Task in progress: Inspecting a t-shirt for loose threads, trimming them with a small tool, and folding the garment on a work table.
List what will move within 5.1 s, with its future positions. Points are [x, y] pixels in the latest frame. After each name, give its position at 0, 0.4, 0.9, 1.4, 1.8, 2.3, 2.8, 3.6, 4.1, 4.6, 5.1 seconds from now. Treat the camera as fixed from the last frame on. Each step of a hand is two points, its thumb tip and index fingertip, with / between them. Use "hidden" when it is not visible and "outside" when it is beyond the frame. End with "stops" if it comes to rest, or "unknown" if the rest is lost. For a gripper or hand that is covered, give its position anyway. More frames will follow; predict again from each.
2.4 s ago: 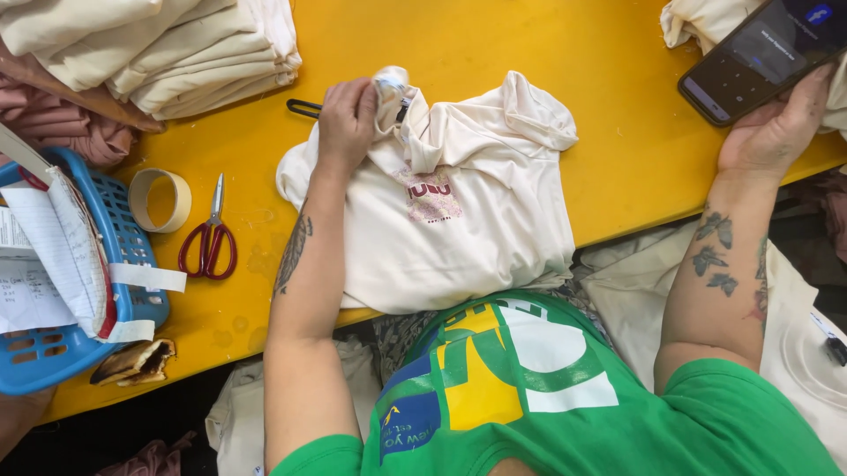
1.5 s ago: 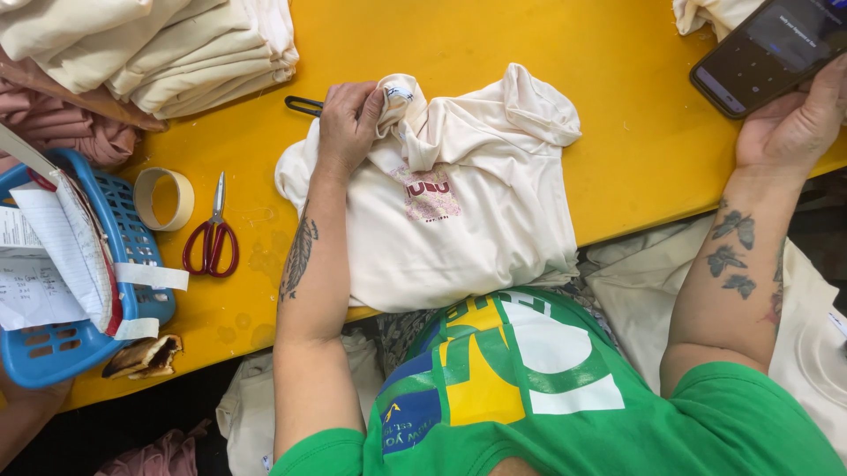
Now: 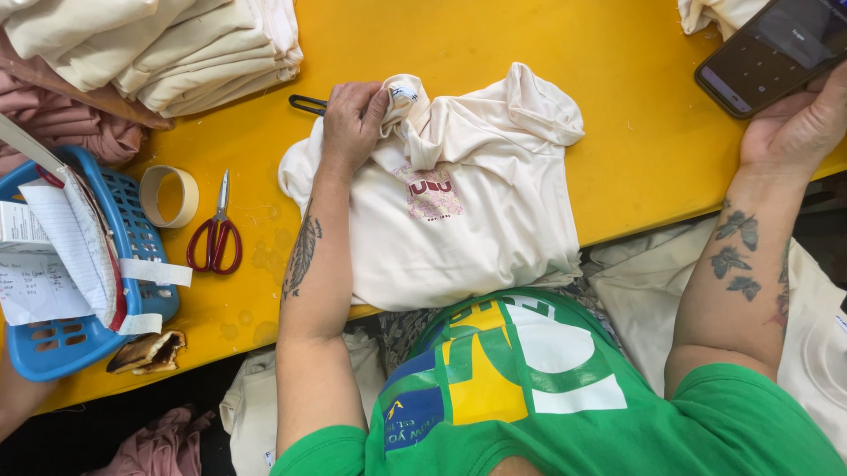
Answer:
right hand: [843, 61]/[843, 21] outside/[844, 21] [753, 74]/[827, 43] [774, 63]/[839, 47] [805, 64]/outside [752, 62]/outside [807, 63]/outside [779, 58]/outside [805, 62]/outside [802, 61]/outside [760, 62]/outside

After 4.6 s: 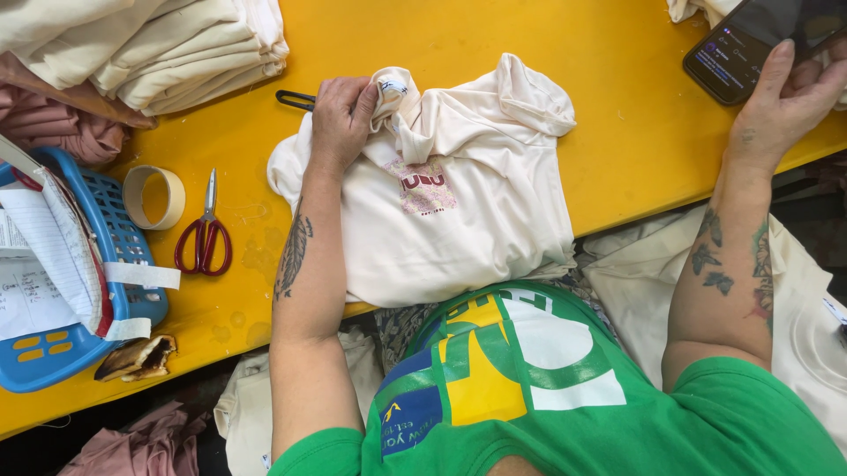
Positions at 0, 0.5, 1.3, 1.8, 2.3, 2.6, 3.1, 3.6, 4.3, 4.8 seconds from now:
right hand: [788, 47]/[838, 25] [747, 50]/[841, 30] unknown

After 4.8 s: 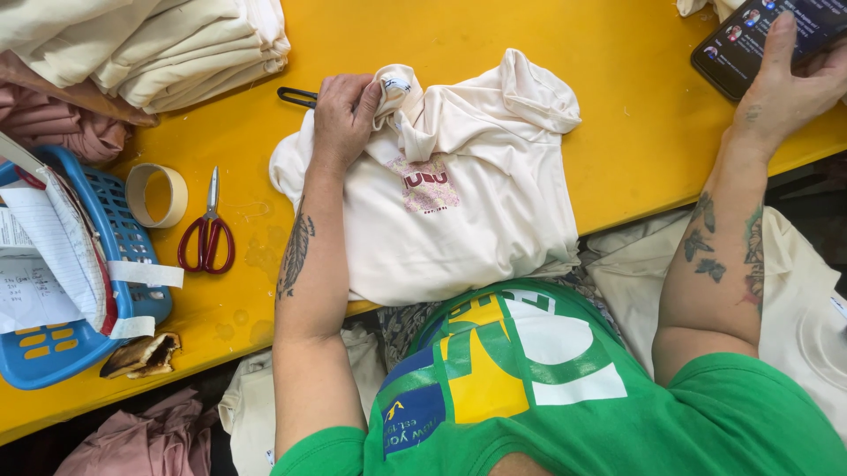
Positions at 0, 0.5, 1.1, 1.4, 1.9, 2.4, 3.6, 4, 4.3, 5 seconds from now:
right hand: [787, 20]/[828, 9] [832, 32]/[831, 8] [839, 49]/[839, 19] [813, 22]/[832, 12] [803, 34]/[823, 23] [703, 76]/[813, 25] [772, 41]/[806, 38] [824, 19]/[843, 17] [824, 21]/[839, 21] [715, 75]/[789, 50]

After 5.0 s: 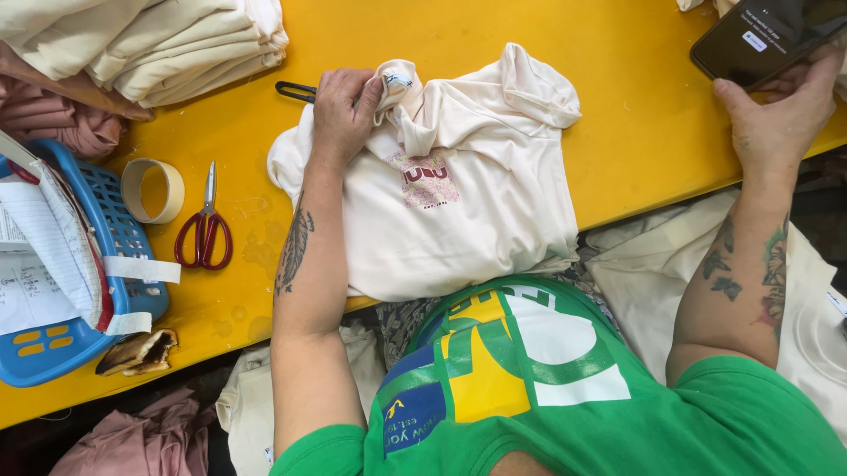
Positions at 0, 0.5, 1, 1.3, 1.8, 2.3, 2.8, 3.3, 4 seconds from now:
right hand: [717, 72]/[791, 47] [717, 74]/[787, 51] [718, 73]/[778, 51] [720, 71]/[774, 49] [720, 70]/[772, 47] [723, 69]/[775, 48] [720, 68]/[775, 45] [720, 70]/[773, 48] [719, 68]/[779, 43]

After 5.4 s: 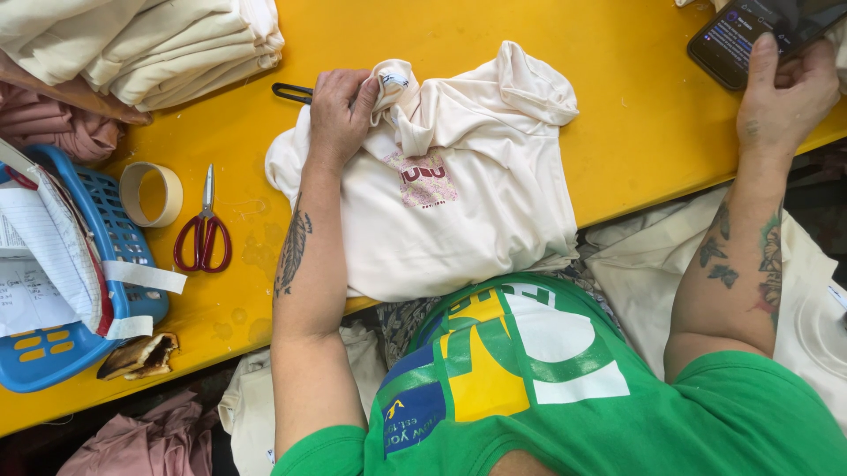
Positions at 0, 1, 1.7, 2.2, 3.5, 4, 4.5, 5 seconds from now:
right hand: [761, 32]/[780, 59] [791, 20]/[796, 14] [799, 8]/[828, 8] [828, 43]/[829, 18] [714, 71]/[780, 38] [712, 71]/[780, 32] stops

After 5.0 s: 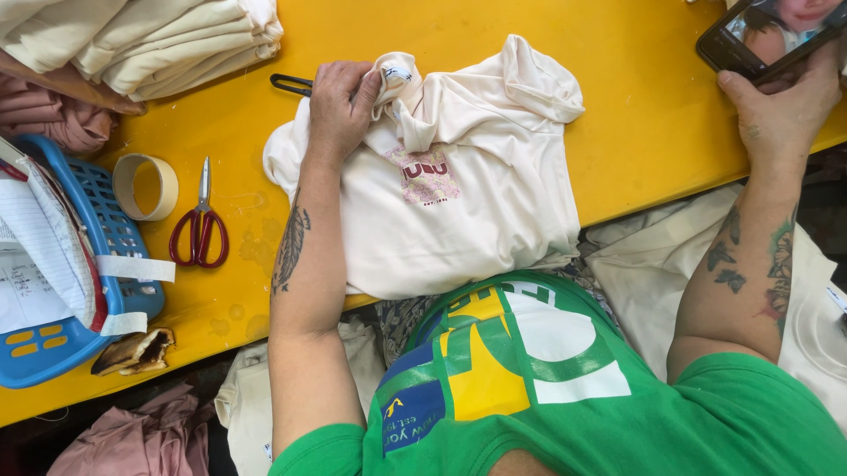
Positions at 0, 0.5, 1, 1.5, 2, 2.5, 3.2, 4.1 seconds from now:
right hand: [719, 61]/[790, 23] [741, 30]/[841, 10] [757, 4]/outside [752, 8]/outside [767, 2]/[845, 7] [771, 4]/[846, 9] [778, 31]/[829, 8] [771, 37]/[818, 54]

